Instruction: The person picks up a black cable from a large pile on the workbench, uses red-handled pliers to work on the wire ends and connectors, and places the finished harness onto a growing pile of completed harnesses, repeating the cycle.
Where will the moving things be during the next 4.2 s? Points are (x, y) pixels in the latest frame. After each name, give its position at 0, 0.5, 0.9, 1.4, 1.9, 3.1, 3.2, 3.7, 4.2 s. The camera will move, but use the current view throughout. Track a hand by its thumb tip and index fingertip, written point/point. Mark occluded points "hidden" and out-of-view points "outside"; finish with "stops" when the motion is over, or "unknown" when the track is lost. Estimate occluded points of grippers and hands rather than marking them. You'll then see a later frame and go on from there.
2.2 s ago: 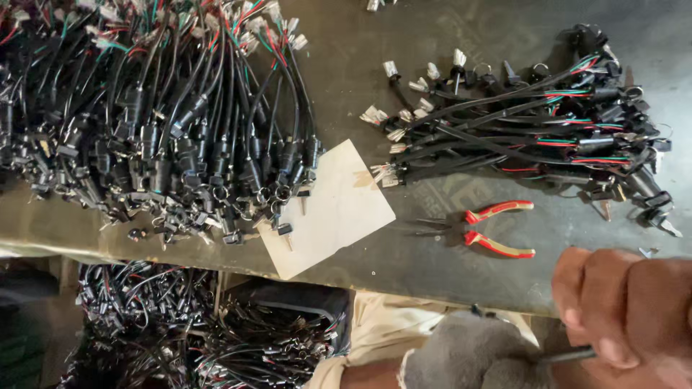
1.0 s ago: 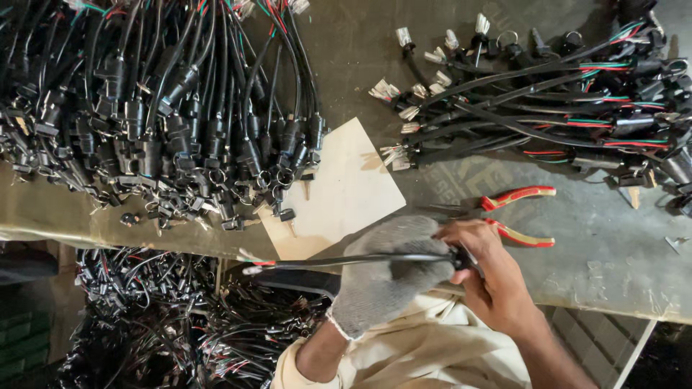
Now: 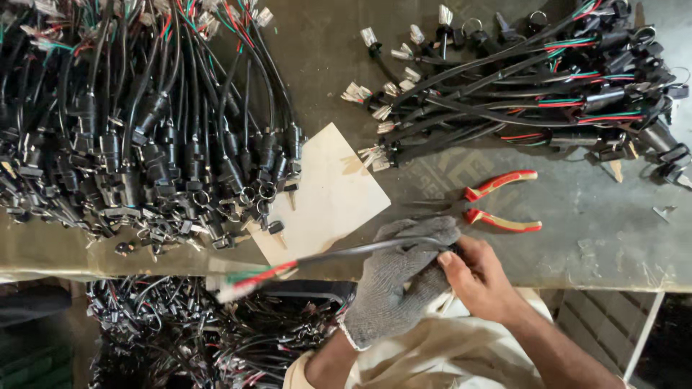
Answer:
red-handled pliers: (476, 205) (476, 205) (476, 205) (514, 211) (472, 248) (460, 264) (464, 265) (474, 266) (477, 203)
black ignition switch harness: (373, 247) (354, 240) (387, 176) (455, 189) (483, 175) (486, 162) (490, 163) (509, 173) (234, 110)
left hand: (445, 278)/(445, 243) (428, 277)/(432, 270) (420, 252)/(422, 218) (433, 271)/(443, 252) (443, 303)/(436, 250) (415, 270)/(414, 228) (426, 278)/(417, 226) (449, 301)/(444, 243) (310, 185)/(238, 145)
right hand: (446, 258)/(446, 270) (438, 282)/(421, 290) (442, 264)/(443, 226) (498, 236)/(502, 207) (459, 258)/(459, 228) (449, 275)/(464, 250) (451, 272)/(463, 249) (452, 267)/(453, 237) (515, 116)/(527, 93)

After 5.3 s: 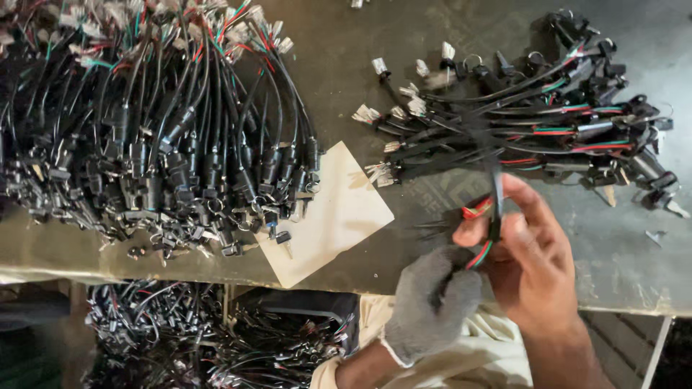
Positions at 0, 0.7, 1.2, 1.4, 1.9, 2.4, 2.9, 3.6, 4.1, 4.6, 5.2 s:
red-handled pliers: (471, 216) (471, 216) (471, 216) (471, 216) (471, 216) (471, 216) (471, 216) (471, 216) (471, 216) (480, 224) (463, 267)
black ignition switch harness: (495, 205) (413, 296) (538, 345) (524, 314) (344, 229) (359, 258) (362, 238) (387, 322) (401, 206) (440, 176) (469, 216)
left hand: (471, 269)/(469, 258) (375, 267)/(405, 265) (537, 358)/(540, 353) (494, 322)/(491, 315) (415, 264)/(411, 240) (443, 279)/(431, 258) (443, 269)/(437, 245) (448, 341)/(453, 320) (437, 270)/(432, 235) (425, 279)/(428, 266) (427, 297)/(427, 251)
right hand: (522, 223)/(501, 190) (415, 310)/(428, 306) (668, 329)/(593, 297) outside/(675, 253) (430, 287)/(428, 261) (455, 277)/(449, 251) (452, 279)/(437, 259) (466, 328)/(457, 316) (461, 265)/(452, 237) (472, 249)/(488, 215) (435, 269)/(444, 239)

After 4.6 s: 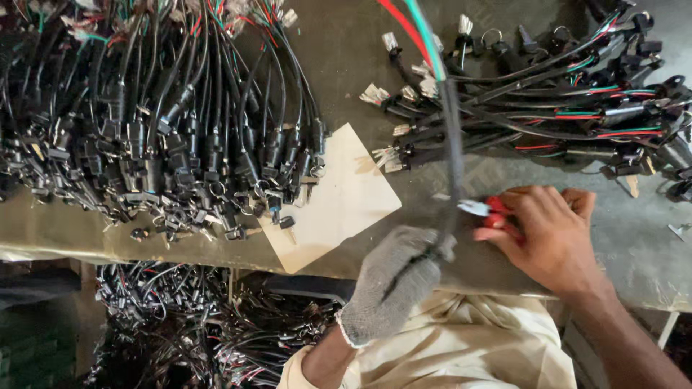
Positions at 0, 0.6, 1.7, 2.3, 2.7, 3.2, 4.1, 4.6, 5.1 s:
red-handled pliers: (492, 213) (471, 257) (464, 260) (459, 275) (470, 274) (463, 266) (478, 214) stops
black ignition switch harness: (454, 162) (483, 205) (466, 174) (498, 162) (524, 257) (506, 202) (254, 83) stops
black ignition switch harness: hidden hidden hidden hidden hidden hidden (676, 149) (449, 294) (389, 259)
left hand: (434, 270)/(437, 255) (435, 288)/(437, 240) (425, 282)/(411, 236) (427, 277)/(419, 231) (447, 324)/(453, 259) (434, 274)/(423, 217) (464, 253)/(459, 201) (455, 250)/(472, 237) (386, 274)/(425, 253)
right hand: (482, 238)/(500, 203) (442, 257)/(453, 227) (450, 270)/(466, 245) (451, 278)/(464, 255) (434, 276)/(447, 252) (456, 267)/(464, 244) outside/(689, 110) (460, 329)/(432, 312) (422, 292)/(421, 262)

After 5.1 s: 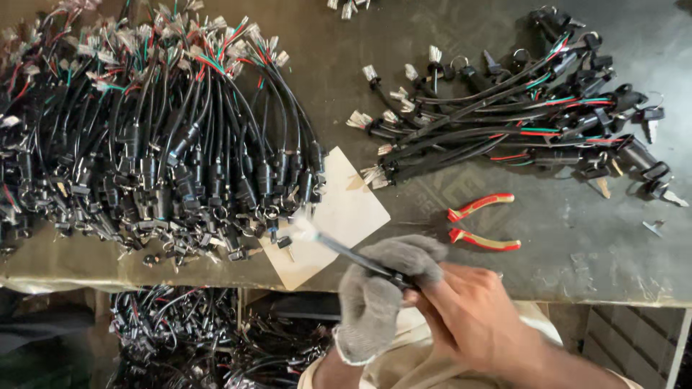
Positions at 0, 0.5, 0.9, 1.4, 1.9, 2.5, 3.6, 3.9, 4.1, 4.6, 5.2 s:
red-handled pliers: (460, 225) (460, 225) (460, 225) (460, 225) (460, 225) (460, 225) (460, 225) (459, 227) (483, 229) (466, 270) (452, 277)
black ignition switch harness: (378, 270) (514, 321) (518, 301) (361, 245) (337, 239) (365, 221) (402, 194) (404, 177) (476, 195) (497, 233) (455, 191)
left hand: (371, 282)/(409, 263) (520, 353)/(489, 308) (468, 322)/(481, 347) (414, 263)/(406, 244) (423, 277)/(392, 241) (421, 270)/(401, 239) (421, 268)/(431, 239) (401, 266)/(412, 246) (420, 274)/(422, 252) (445, 319)/(436, 260) (436, 296)/(407, 243)
right hand: (413, 302)/(411, 272) (690, 345)/(586, 301) outside/(627, 228) (436, 278)/(436, 245) (444, 280)/(429, 246) (431, 273)/(426, 256) (436, 274)/(442, 245) (451, 260)/(466, 207) (478, 250)/(483, 218) (439, 269)/(462, 254) (443, 286)/(443, 261)

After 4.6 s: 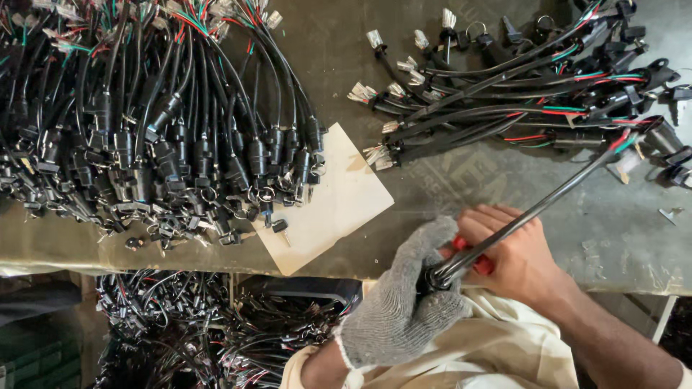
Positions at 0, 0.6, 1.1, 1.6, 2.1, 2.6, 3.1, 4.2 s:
red-handled pliers: (474, 256) (457, 263) (461, 268) (468, 271) (453, 269) (469, 285) (466, 224) (466, 224)
black ignition switch harness: (519, 221) (476, 175) (501, 198) (497, 185) (509, 210) (527, 288) (257, 121) (235, 104)
black ignition switch harness: (519, 65) (519, 65) (519, 65) (519, 65) (519, 65) (519, 65) (519, 65) (563, 251)
left hand: (451, 308)/(443, 247) (441, 283)/(414, 228) (437, 293)/(420, 237) (421, 279)/(420, 241) (441, 289)/(419, 234) (431, 316)/(422, 249) (270, 186)/(207, 159) (453, 245)/(472, 233)
right hand: (442, 253)/(468, 238) (445, 271)/(447, 245) (452, 277)/(451, 248) (467, 275)/(468, 248) (447, 270)/(455, 254) (432, 282)/(454, 267) (520, 133)/(542, 112) (552, 272)/(522, 279)

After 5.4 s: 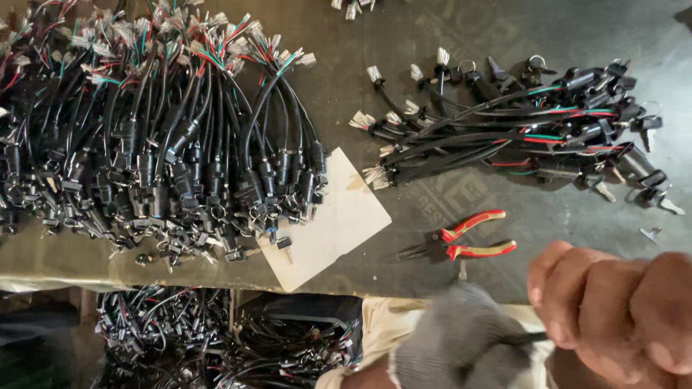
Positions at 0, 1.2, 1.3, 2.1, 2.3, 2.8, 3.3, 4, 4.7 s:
red-handled pliers: (453, 243) (453, 243) (453, 243) (453, 243) (453, 243) (453, 243) (453, 243) (459, 243) (464, 262)
black ignition switch harness: (524, 338) (355, 278) (356, 273) (360, 264) (354, 269) (379, 239) (364, 263) (412, 175) (495, 216)
left hand: (501, 346)/(505, 340) (426, 282)/(400, 244) (424, 280)/(409, 254) (417, 269)/(404, 248) (416, 281)/(412, 257) (433, 292)/(442, 258) (443, 308)/(445, 297) (408, 268)/(415, 250) (426, 299)/(421, 241)
right hand: outside/(606, 273) (445, 284)/(429, 248) (439, 287)/(430, 249) (435, 281)/(430, 248) (433, 287)/(430, 256) (438, 288)/(431, 291) (452, 309)/(423, 283) (463, 270)/(476, 230) (440, 266)/(464, 254)

